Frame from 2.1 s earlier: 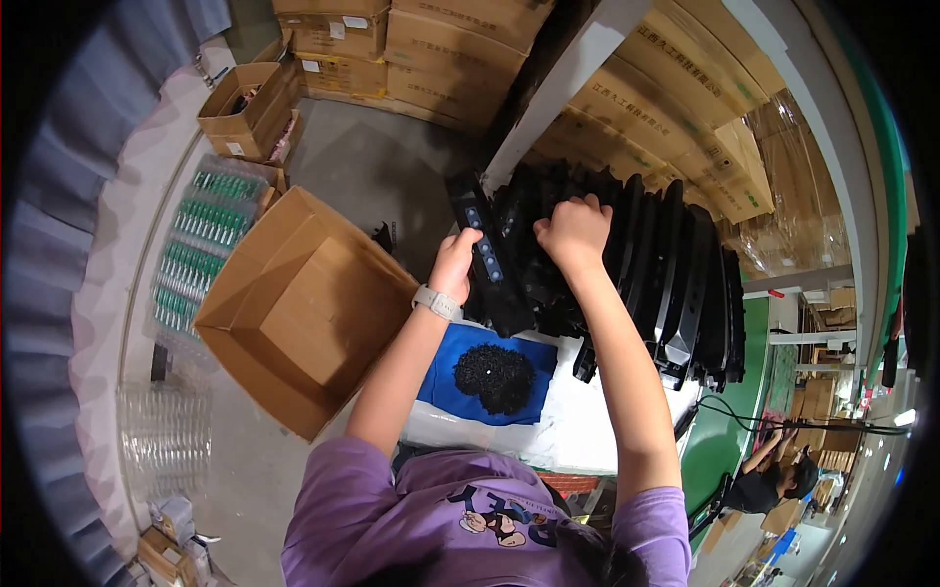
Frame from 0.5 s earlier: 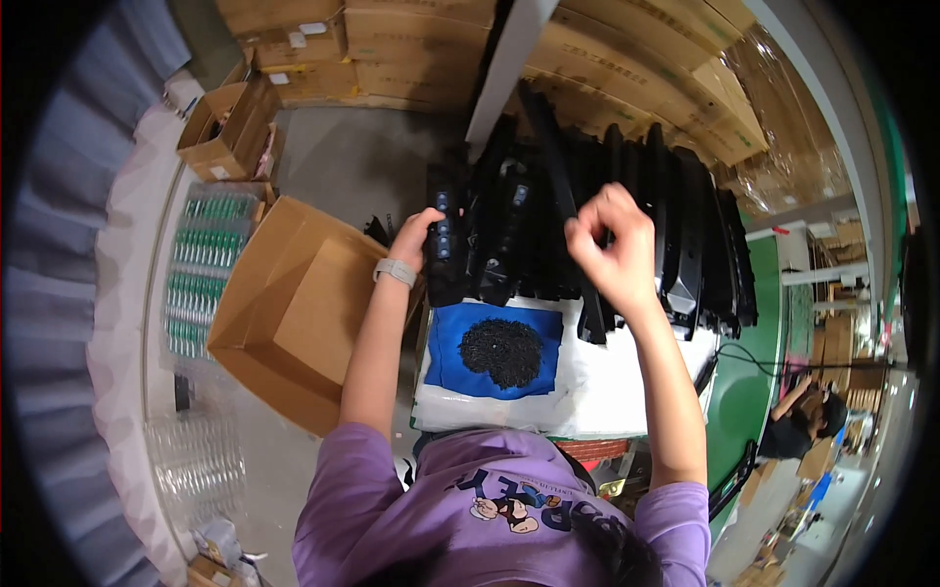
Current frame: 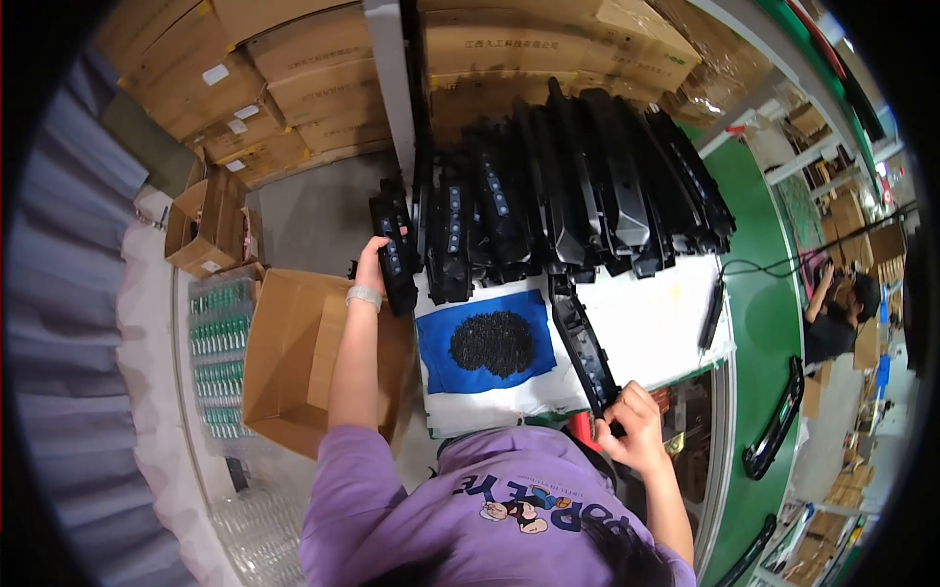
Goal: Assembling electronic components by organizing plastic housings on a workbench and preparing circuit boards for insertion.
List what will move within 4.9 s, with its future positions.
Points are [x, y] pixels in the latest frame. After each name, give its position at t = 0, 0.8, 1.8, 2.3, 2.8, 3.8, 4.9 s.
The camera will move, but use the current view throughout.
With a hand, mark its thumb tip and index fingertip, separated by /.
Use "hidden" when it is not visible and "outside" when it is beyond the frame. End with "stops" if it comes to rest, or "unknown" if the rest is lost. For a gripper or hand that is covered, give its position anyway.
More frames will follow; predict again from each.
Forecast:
black plastic housing: [585, 352] [625, 295] stops
black plastic housing: hidden hidden hidden [557, 387] [629, 367] [622, 330] [623, 314]
black plastic housing: hidden hidden [367, 214] [517, 289] [589, 316] [583, 361] [559, 349]
black plastic housing: [392, 249] [386, 243] [334, 277] [475, 416] [567, 387] [575, 422] [554, 409]
left hand: [387, 236]/[405, 228] [378, 228]/[400, 214] [330, 269]/[345, 259] [504, 430]/[502, 430] [588, 399]/[583, 387] [590, 435]/[588, 430] [573, 424]/[569, 424]
right hand: [604, 421]/[616, 421] [627, 315]/[629, 309] [519, 376]/[516, 367] [586, 415]/[573, 404] [653, 381]/[653, 374] [638, 310]/[642, 302] [631, 325]/[636, 298]

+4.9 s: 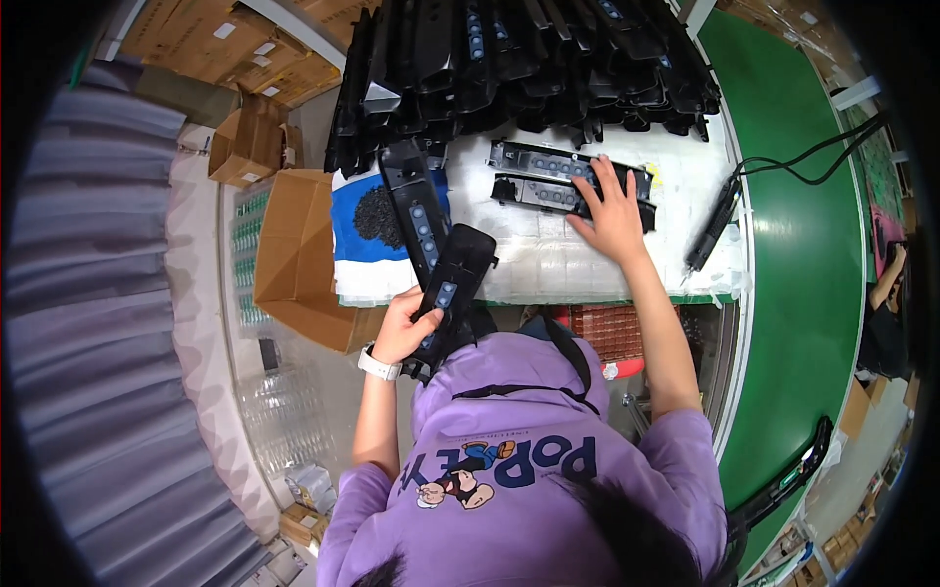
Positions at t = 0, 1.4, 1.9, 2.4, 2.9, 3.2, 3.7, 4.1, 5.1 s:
black plastic housing: [417, 217] [603, 248] [595, 225] [586, 224] [586, 224] [586, 224] [586, 224] hidden hidden
black plastic housing: [446, 296] [574, 297] [588, 260] [588, 261] [580, 260] [580, 260] [580, 260] hidden hidden
large open cardboard box: [301, 261] [301, 261] [301, 261] [301, 261] [301, 261] [301, 261] [316, 265] [329, 246] [348, 262]
black plastic housing with holes: hidden hidden hidden hidden hidden hidden hidden [360, 158] [380, 156]
left hand: [439, 313]/[440, 312] [544, 241]/[552, 236] [549, 263]/[556, 210] [516, 261]/[511, 228] [385, 353]/[376, 347] [347, 385]/[337, 380] [338, 372]/[335, 366] [360, 377]/[359, 379] [343, 358]/[344, 362]
right hand: [576, 214]/[580, 177] [653, 301]/[648, 294] [646, 257]/[652, 250] [662, 257]/[676, 245] [421, 304]/[413, 293] [350, 373]/[349, 371] [332, 237]/[330, 238] [345, 140]/[369, 136] [385, 161]/[390, 163]

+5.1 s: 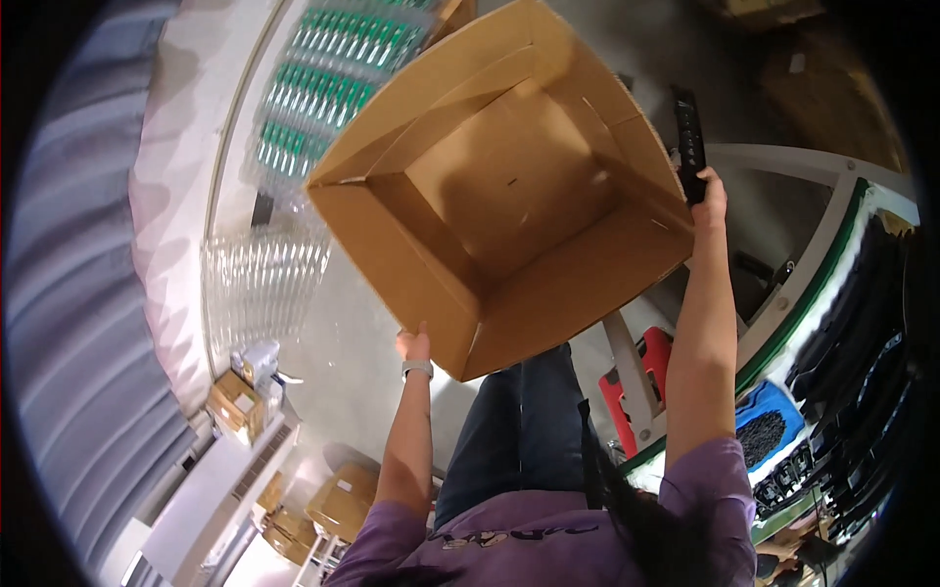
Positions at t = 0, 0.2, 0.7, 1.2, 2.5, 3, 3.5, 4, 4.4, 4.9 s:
large open cardboard box: [502, 191] [488, 217] [434, 329] [368, 319] stops
black plastic housing with holes: [689, 144] [709, 166] [564, 249] [401, 289] [475, 237] [476, 230] [477, 232] [437, 274] [433, 399] [597, 494]
small blue button strip: hidden hidden [560, 219] [560, 219] [609, 148] [627, 98] [578, 147] [456, 207] [573, 389] [666, 564]
small blue button strip: hidden hidden [624, 104] [624, 104] [624, 104] [624, 91] [570, 148] [469, 185] [502, 477] [690, 555]
left hand: [422, 323]/[417, 324] [424, 345]/[418, 348] [411, 441]/[410, 444] [373, 411]/[361, 413] [492, 248]/[489, 247] [493, 238]/[490, 239] [497, 242]/[491, 240] [444, 285]/[439, 279] [434, 410]/[437, 397] [595, 506]/[602, 495]
right hand: [699, 171]/[690, 165] [706, 180]/[702, 177] [579, 276]/[571, 268] [430, 335]/[425, 315] [611, 169]/[617, 163] [622, 103]/[633, 109] [570, 165]/[574, 169] [457, 184]/[458, 186] [492, 442]/[489, 420] [681, 521]/[690, 505]

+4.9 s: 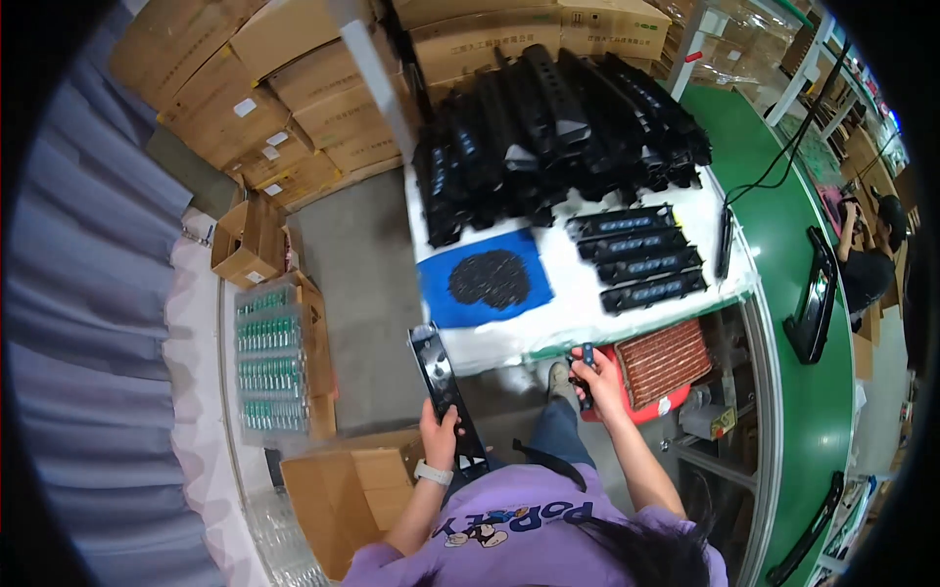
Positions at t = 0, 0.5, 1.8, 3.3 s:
black plastic housing with holes: [446, 399] [563, 92] hidden hidden
small blue button strip: [579, 384] [694, 245] hidden hidden
small blue button strip: [587, 357] [708, 208] hidden hidden
left hand: [455, 407]/[449, 397] [553, 83]/[543, 64] [456, 486]/[453, 488] [323, 225]/[326, 229]
right hand: [577, 364]/[575, 352] [678, 226]/[674, 220] [609, 99]/[595, 98] [370, 159]/[375, 155]

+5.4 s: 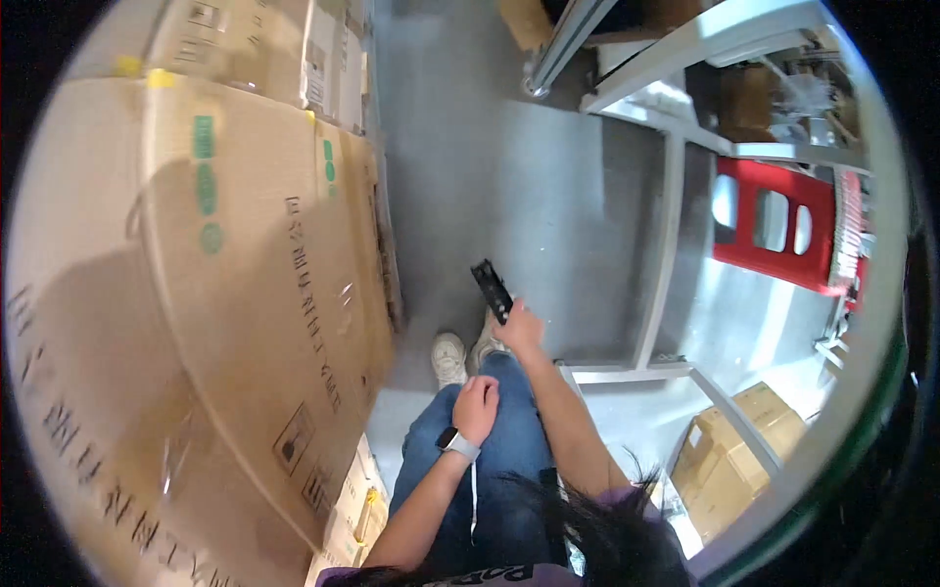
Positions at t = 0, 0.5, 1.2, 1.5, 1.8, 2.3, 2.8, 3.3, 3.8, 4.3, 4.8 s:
black plastic housing with holes: [493, 291] [505, 422] [595, 576] [627, 562] [738, 545] [854, 478] hidden hidden hidden hidden hidden
left hand: [495, 388]/[496, 384] [461, 479]/[456, 465] [485, 526]/[480, 514] [604, 542]/[600, 535] [649, 528]/[645, 521] [699, 482]/[692, 479] [716, 476]/[716, 471] [777, 462]/[775, 457] [796, 420]/[793, 413] [802, 412]/[799, 404] [785, 454]/[781, 450]
right hand: [501, 326]/[522, 301] [500, 462]/[535, 443] outside/[579, 581] [609, 574]/[608, 570] [719, 562]/[731, 549] [833, 506]/[847, 481] unknown

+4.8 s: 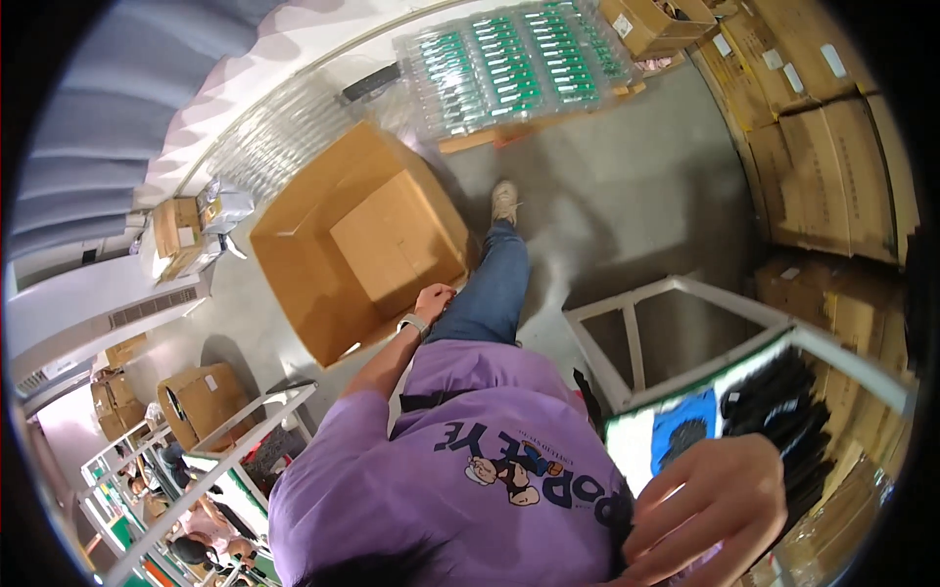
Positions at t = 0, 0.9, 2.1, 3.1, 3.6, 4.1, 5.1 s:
clear tray of green circuit boards: [511, 66] [491, 79] [443, 84] [462, 70] [484, 93] [484, 93] hidden
red stool with woven cushion: [578, 496] [578, 496] [578, 496] [578, 496] [578, 496] [578, 496] [610, 451]
left hand: [452, 296]/[454, 294] [379, 108]/[381, 124] [449, 180]/[449, 196] [510, 193]/[513, 220] [643, 139]/[644, 141] [681, 191]/[678, 188] [587, 291]/[590, 286]
right hand: outside [596, 94]/[600, 98] outside outside/[462, 0] [558, 31]/[549, 34] [593, 173]/[590, 180] [548, 429]/[547, 437]

